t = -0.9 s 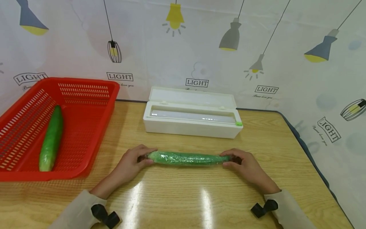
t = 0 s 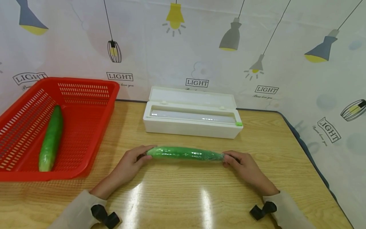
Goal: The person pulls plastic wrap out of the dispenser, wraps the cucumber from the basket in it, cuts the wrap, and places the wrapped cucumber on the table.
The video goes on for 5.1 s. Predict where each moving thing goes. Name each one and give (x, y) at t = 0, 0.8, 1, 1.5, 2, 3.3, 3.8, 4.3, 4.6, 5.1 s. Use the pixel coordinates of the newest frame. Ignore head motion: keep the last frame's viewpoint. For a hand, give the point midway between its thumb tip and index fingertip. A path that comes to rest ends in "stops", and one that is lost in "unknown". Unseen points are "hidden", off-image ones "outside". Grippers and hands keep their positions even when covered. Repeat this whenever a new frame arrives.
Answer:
plastic-wrapped green cucumber: (186, 153) (187, 155) (186, 155) (185, 158) (185, 160) (187, 159) (188, 153) (187, 152) (187, 151) (194, 160)
left hand: (156, 149) (156, 149) (159, 152) (158, 152) (158, 154) (157, 151) (150, 151) (156, 145) (159, 148) (165, 168)
right hand: (222, 154) (216, 156) (216, 156) (218, 156) (217, 157) (219, 156) (219, 153) (222, 158) (225, 153) (227, 147)

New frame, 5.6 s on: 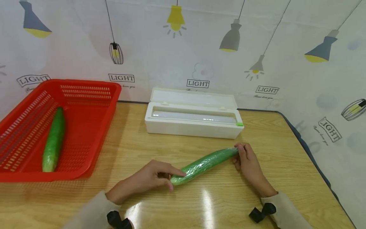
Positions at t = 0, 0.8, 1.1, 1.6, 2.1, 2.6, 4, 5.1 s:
plastic-wrapped green cucumber: (205, 164) (232, 164) (237, 161) (242, 156) (245, 148) (249, 143) (252, 142) (252, 142)
left hand: (181, 179) (217, 181) (223, 177) (233, 175) (241, 169) (250, 164) (161, 111) (163, 109)
right hand: (235, 145) (254, 138) (257, 137) (251, 136) (247, 137) (247, 140) (245, 123) (221, 118)

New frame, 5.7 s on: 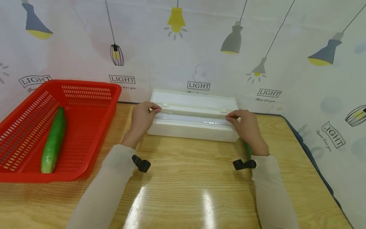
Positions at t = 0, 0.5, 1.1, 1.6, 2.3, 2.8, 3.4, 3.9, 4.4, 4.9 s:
clear plastic wrap sheet: (193, 117) (194, 113) (195, 109) (197, 104) (198, 100) (199, 97) (202, 95) (202, 105) (197, 139) (194, 161)
left hand: (163, 109) (162, 103) (161, 94) (159, 83) (156, 71) (153, 65) (152, 54) (145, 74) (137, 144) (144, 189)
right hand: (225, 118) (228, 111) (234, 103) (240, 95) (247, 85) (254, 82) (265, 72) (274, 91) (271, 157) (253, 197)

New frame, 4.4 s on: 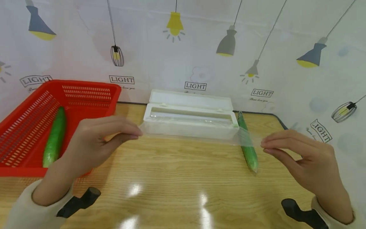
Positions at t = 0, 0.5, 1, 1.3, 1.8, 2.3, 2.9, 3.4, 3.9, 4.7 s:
clear plastic wrap sheet: (196, 132) (193, 154) (190, 159) (188, 159) (188, 160) (188, 160) (188, 161) stops
left hand: (142, 136) (147, 180) (149, 189) (148, 192) (148, 196) (150, 194) (144, 194) (142, 195) (142, 190) (108, 112)
right hand: (262, 147) (247, 185) (228, 195) (227, 196) (225, 202) (223, 196) (225, 199) stops

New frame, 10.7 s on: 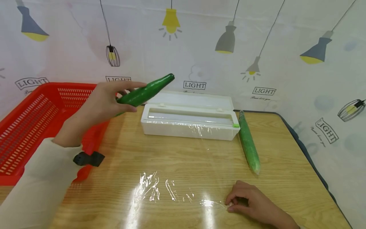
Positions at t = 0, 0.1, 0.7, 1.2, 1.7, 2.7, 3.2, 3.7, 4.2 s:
dark green cucumber: (133, 99) (139, 101) (169, 122) (186, 145) (191, 162) (193, 173) (192, 179) stops
clear plastic wrap sheet: (187, 165) (187, 165) (188, 165) (188, 165) (189, 174) (191, 150) (190, 154) (190, 157) (188, 163)
left hand: (143, 99) (148, 102) (176, 124) (194, 147) (199, 161) (202, 174) (201, 180) (194, 179) (171, 175)

